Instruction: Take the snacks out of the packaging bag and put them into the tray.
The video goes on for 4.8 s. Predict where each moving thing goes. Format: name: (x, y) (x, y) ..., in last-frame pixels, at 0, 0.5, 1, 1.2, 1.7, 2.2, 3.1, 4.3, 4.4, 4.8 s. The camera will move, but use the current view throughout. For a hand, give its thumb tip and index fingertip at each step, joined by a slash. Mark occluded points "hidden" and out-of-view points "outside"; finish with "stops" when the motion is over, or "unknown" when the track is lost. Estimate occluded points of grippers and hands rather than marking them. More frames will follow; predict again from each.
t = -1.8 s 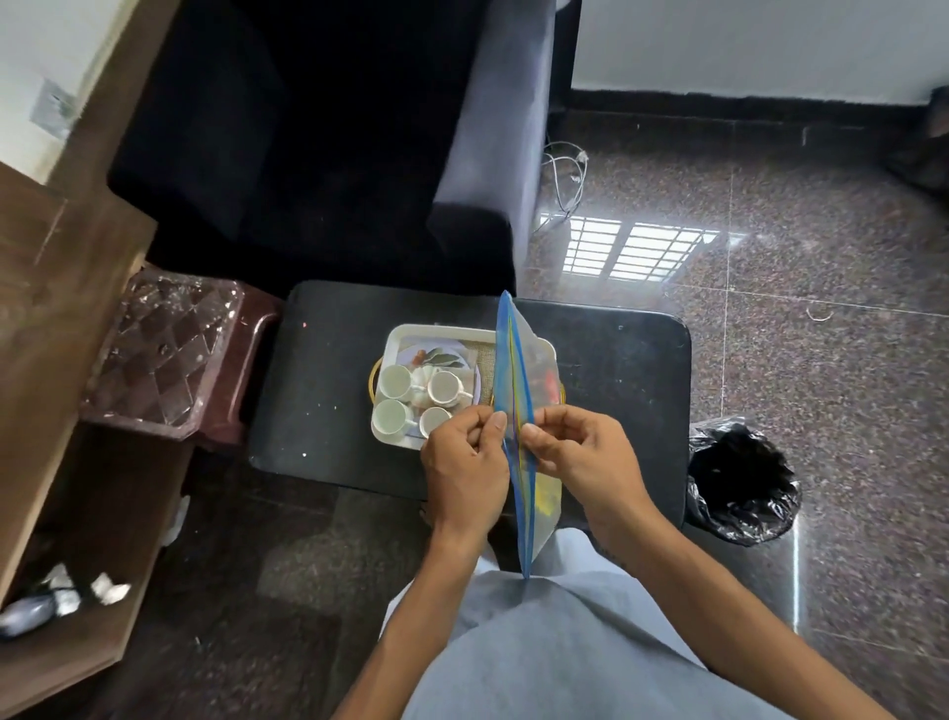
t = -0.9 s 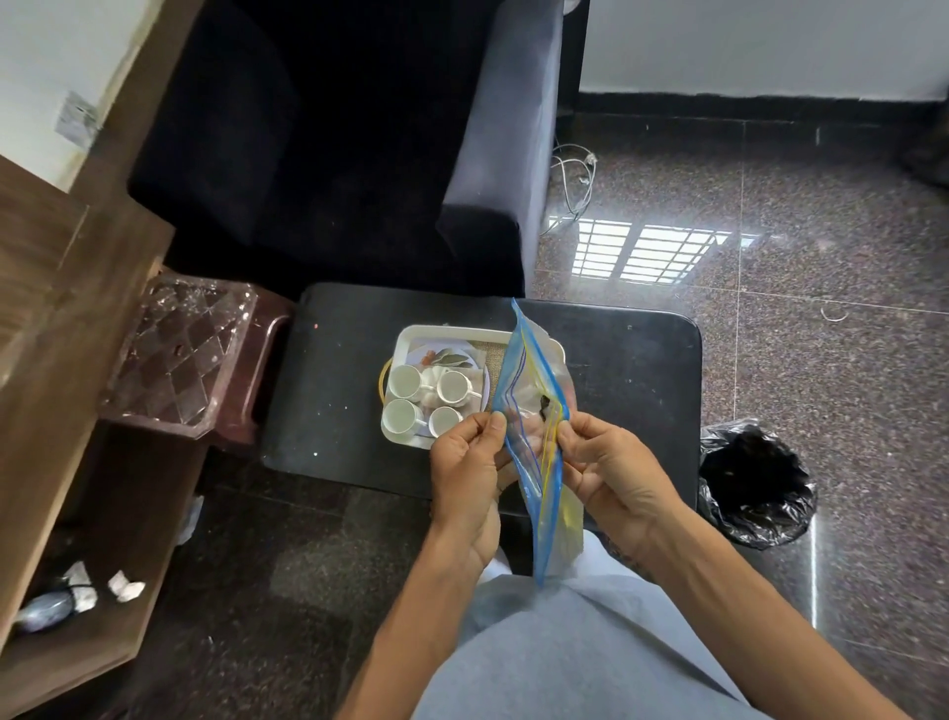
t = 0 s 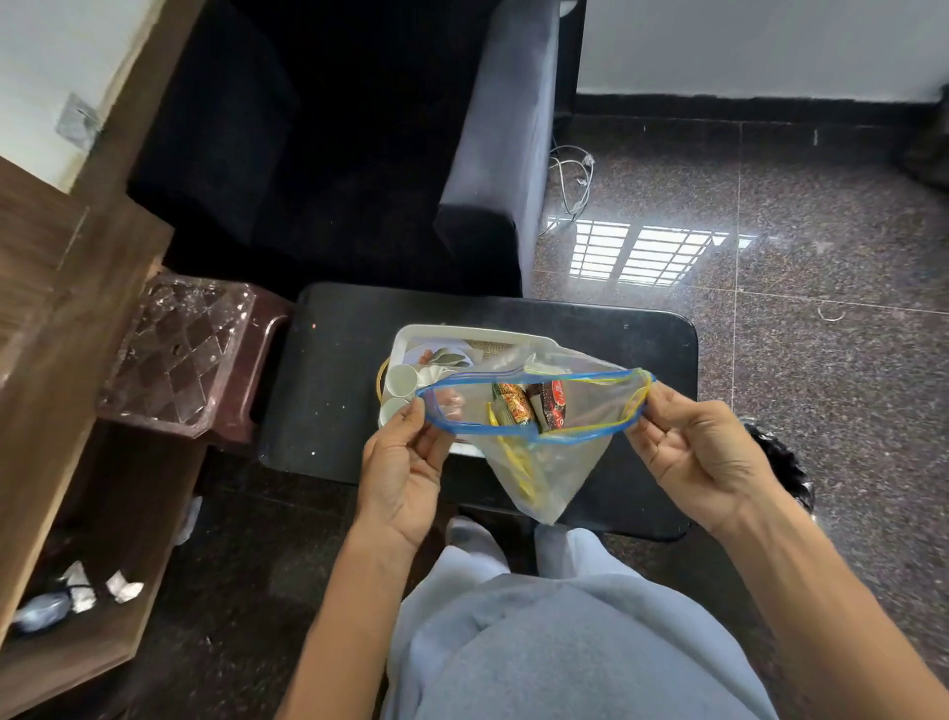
clear zip bag with blue seal: (537, 422) (512, 434) (524, 426) (519, 426) (492, 466) (400, 469) (341, 445) (509, 497) stops
yellow Zoff soya chunks packet: (517, 463) (527, 453) (514, 462) (515, 467) (473, 499) (413, 517) (345, 467) (652, 388) (650, 395) (640, 409)
green and orange snack packet: (513, 404) (533, 406) (512, 398) (509, 398) (488, 404) (393, 421) hidden (512, 467) stops
dark red Mixture snack packet: (550, 404) (548, 402) (546, 400) (543, 397) (516, 402) (424, 417) hidden (539, 464) stops
left hand: (428, 403)/(439, 390) (471, 380)/(495, 393) (438, 401)/(477, 386) (436, 400)/(474, 386) (433, 412)/(475, 399) (343, 422)/(392, 411) (299, 410)/(349, 405) (457, 473)/(483, 458) (453, 473)/(477, 456) (447, 484)/(466, 464)
right hand: (630, 400)/(624, 375) (550, 415)/(536, 400) (612, 410)/(609, 415) (604, 414)/(612, 422) (504, 468)/(482, 470) (425, 490)/(427, 496) (354, 454)/(352, 450) (685, 378)/(672, 390) (679, 389)/(670, 396) (645, 427)/(651, 422)

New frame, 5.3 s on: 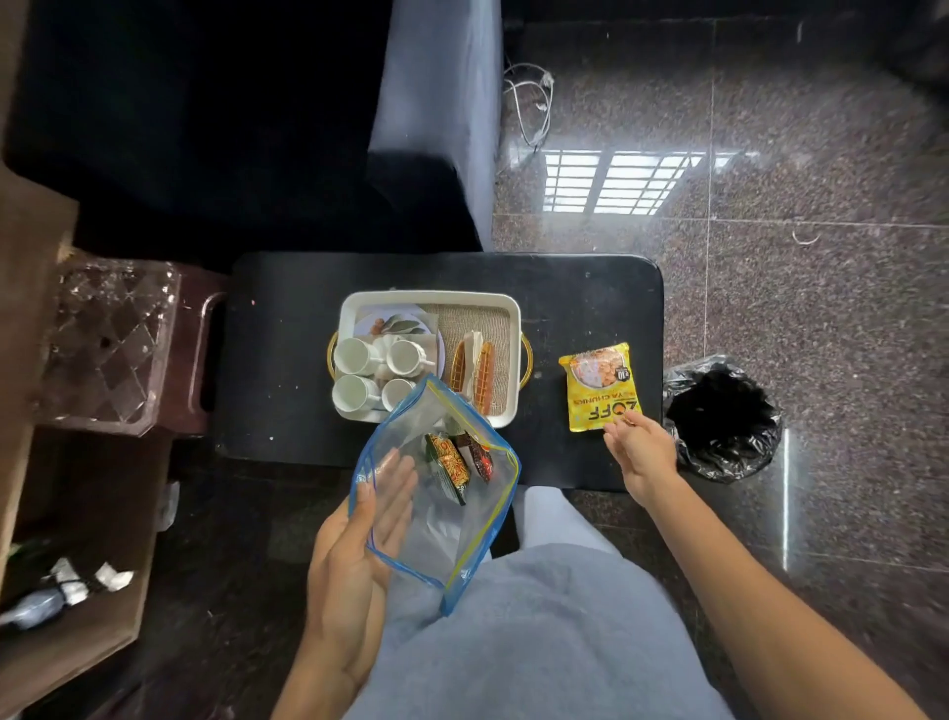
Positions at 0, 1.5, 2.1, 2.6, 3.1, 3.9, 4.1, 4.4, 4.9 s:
clear zip bag with blue seal: (434, 490) (267, 480) (356, 442) (416, 366) (426, 383) (350, 468) (332, 472) (299, 478) (289, 472)
green and orange snack packet: (448, 463) (314, 447) (562, 327) (578, 329) (565, 336) stops
dark red Mixture snack packet: (477, 456) hidden (389, 419) (443, 345) (452, 362) (418, 439) (412, 453) (346, 477) (361, 381)
left hand: (369, 481)/(399, 450) (238, 445)/(270, 437) (295, 418)/(328, 402) (345, 363)/(366, 341) (361, 381)/(384, 353) (299, 414)/(337, 412) (279, 418)/(320, 415) (265, 430)/(304, 426) (249, 419)/(290, 411)
right hand: (612, 426)/(619, 414) (246, 480)/(230, 422) (571, 310)/(570, 332) (583, 322)/(594, 333) (583, 356)/(589, 360) (425, 439)/(410, 416) (394, 443)/(403, 428) (309, 462)/(305, 461) (344, 386)/(341, 361)

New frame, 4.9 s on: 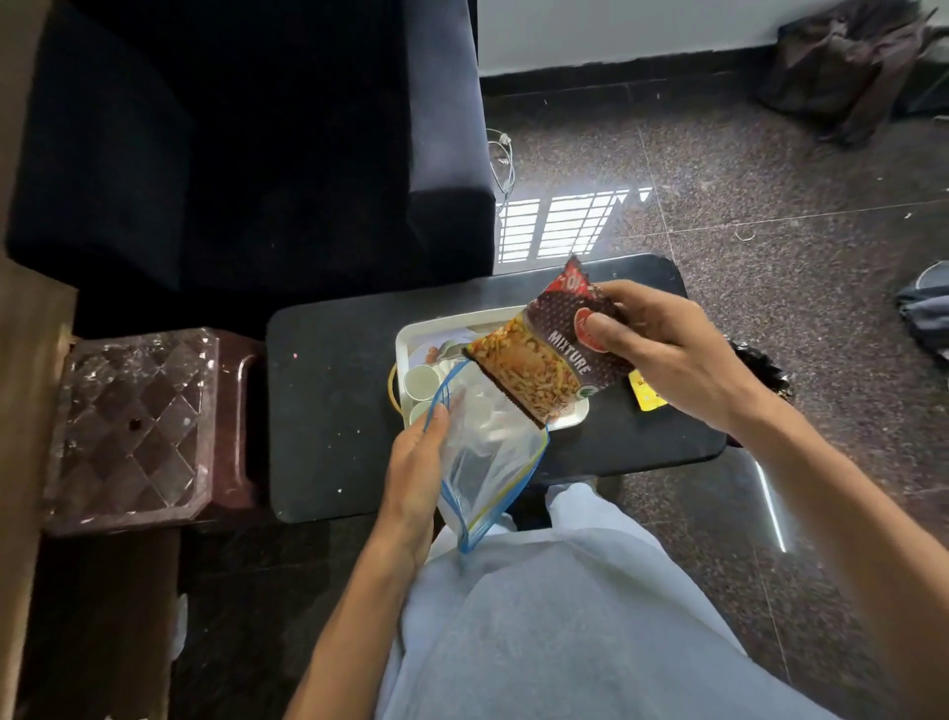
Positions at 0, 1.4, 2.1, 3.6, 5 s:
clear zip bag with blue seal: (489, 450) (621, 417) (651, 402) (548, 388) (793, 357)
dark red Mixture snack packet: (549, 344) (626, 400) (633, 394) stops
left hand: (444, 403)/(472, 394) (592, 388)/(583, 379) (642, 359)/(646, 348) (542, 380)/(524, 365) (799, 350)/(793, 346)
right hand: (586, 324)/(568, 308) (646, 390)/(652, 387) (680, 414)/(670, 320) (569, 423)/(579, 420) (799, 371)/(807, 340)

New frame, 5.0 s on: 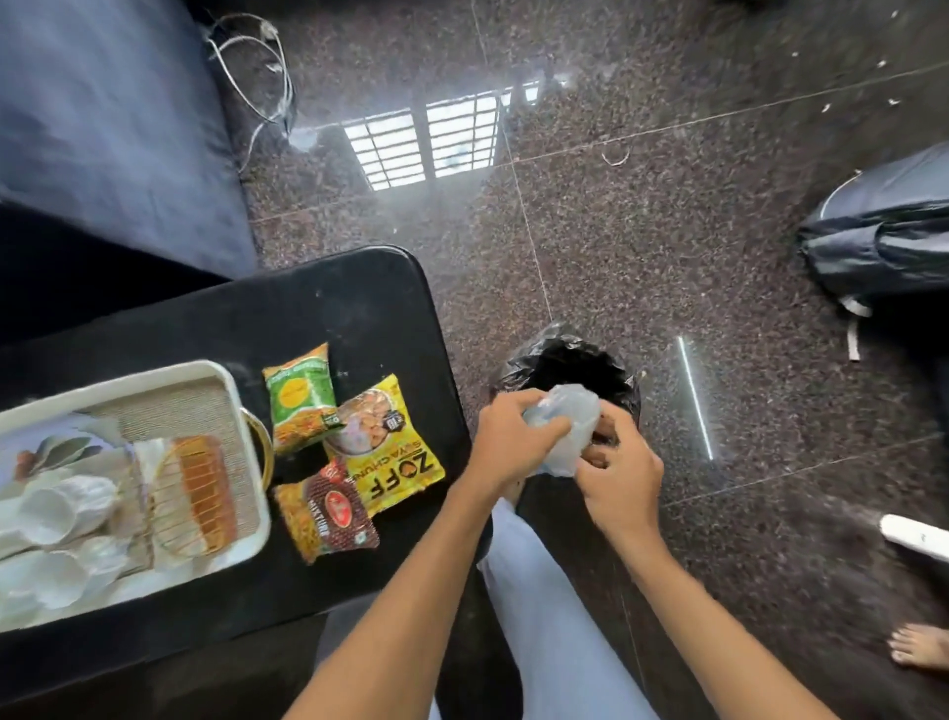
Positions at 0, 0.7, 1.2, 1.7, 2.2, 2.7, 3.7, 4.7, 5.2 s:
clear zip bag with blue seal: (564, 428) (575, 393) (551, 401) stops
green and orange snack packet: (301, 398) (301, 398) (301, 398) (301, 398) (301, 398) (301, 398) (301, 398) (294, 389) (234, 388)
dark red Mixture snack packet: (326, 514) (326, 514) (326, 514) (286, 526) (143, 563) outside outside outside outside
left hand: (566, 423)/(565, 409) (413, 470)/(427, 453) (315, 561)/(306, 540) (203, 544)/(212, 518) (108, 596)/(112, 500) outside outside (255, 416)/(264, 390) (159, 407)/(140, 365)
right hand: (567, 456)/(581, 404) (563, 432)/(594, 419) (357, 525)/(378, 494) (301, 530)/(311, 520) (132, 584)/(116, 570) outside outside (285, 399)/(324, 381) (233, 406)/(229, 338)

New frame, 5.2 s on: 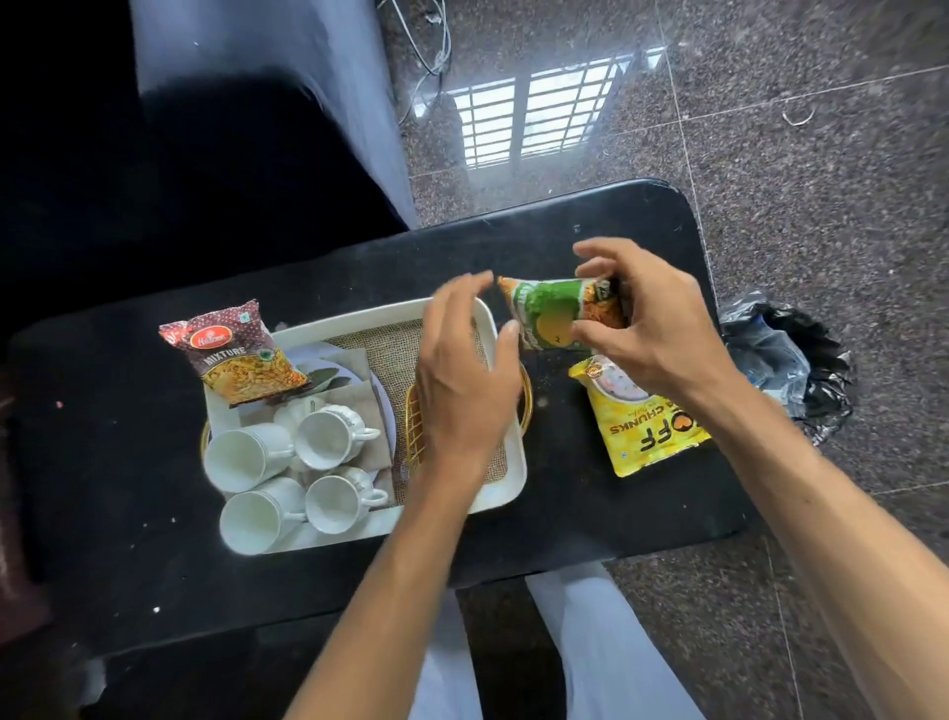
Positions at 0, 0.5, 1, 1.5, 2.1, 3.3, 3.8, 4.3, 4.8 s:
yellow Zoff soya chunks packet: (644, 411) (644, 411) (644, 411) (644, 411) (644, 411) (651, 376) (516, 301) (423, 291) (424, 305)
green and orange snack packet: (560, 310) (336, 303) (323, 318) stops
left hand: (510, 320)/(489, 275) (365, 337)/(342, 295) (277, 344)/(279, 319) (298, 349)/(301, 321) (407, 363)/(408, 327) (620, 371)/(597, 288) (477, 325)/(488, 291) (392, 323)/(367, 297) (395, 342)/(367, 311)
right hand: (574, 327)/(578, 251) (350, 322)/(399, 177) (322, 323)/(342, 290) (327, 321)/(348, 297) (485, 355)/(509, 318) (658, 364)/(659, 330) (528, 285)/(590, 203) (437, 292)/(460, 274) (435, 300)/(459, 282)

